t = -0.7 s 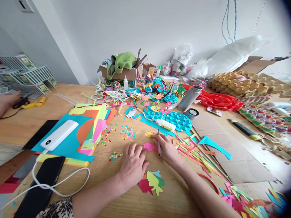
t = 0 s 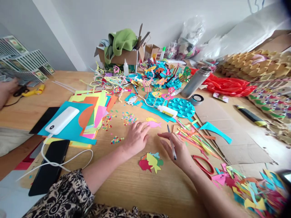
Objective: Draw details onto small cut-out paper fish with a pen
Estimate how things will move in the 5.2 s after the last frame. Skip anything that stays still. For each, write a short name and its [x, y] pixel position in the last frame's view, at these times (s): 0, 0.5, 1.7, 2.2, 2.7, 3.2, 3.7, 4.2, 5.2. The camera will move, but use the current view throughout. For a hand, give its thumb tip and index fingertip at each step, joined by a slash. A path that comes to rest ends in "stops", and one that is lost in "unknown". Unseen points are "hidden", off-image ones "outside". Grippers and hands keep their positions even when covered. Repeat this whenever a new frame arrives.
gray pen with black tip: [172, 143] [161, 165] [169, 136] [170, 137] [163, 141] [166, 139] [166, 123] [163, 126] [162, 127]
lime-yellow paper fish: [153, 161] [151, 161] [159, 143] [157, 135] [152, 133] [152, 131] [151, 132] stops
left hand: [148, 135]/[152, 127] [140, 138]/[145, 131] [140, 139]/[145, 135] [153, 150]/[157, 139] [150, 142]/[150, 134] [150, 144]/[151, 134] stops
right hand: [162, 141]/[159, 137] [156, 166]/[149, 158] [159, 136]/[159, 133] [165, 135]/[159, 133] [160, 139]/[153, 136] [161, 134]/[156, 133] [165, 119]/[156, 122] [152, 125]/[155, 128] [152, 125]/[155, 130]

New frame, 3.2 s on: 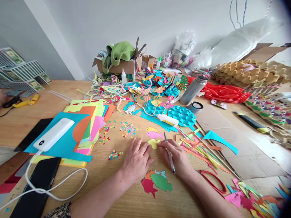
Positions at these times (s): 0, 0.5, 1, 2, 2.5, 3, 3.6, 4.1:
gray pen with black tip: [169, 153] [168, 135] [165, 138] stops
right hand: [163, 147]/[158, 146] [167, 130]/[157, 133] [153, 137]/[156, 141] stops

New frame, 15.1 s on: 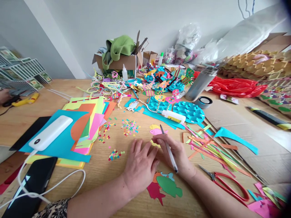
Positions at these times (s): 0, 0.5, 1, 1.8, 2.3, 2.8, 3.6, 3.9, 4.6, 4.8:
gray pen with black tip: [169, 149] [163, 152] [160, 153] [161, 150] [190, 159] [259, 210] [170, 133] [177, 133] [176, 132] [171, 133]
right hand: [159, 140]/[153, 138] [154, 145]/[148, 145] [152, 147]/[146, 147] [153, 141]/[149, 143] [171, 147]/[166, 153] [215, 190]/[198, 182] [158, 132]/[162, 137] [162, 130]/[166, 136] [161, 130]/[165, 136] [158, 132]/[163, 138]

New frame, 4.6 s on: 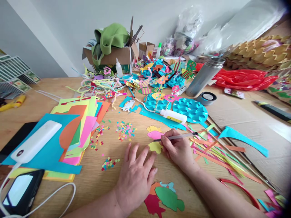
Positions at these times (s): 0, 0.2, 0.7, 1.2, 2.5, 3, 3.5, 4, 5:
gray pen with black tip: [176, 137] [170, 137] stops

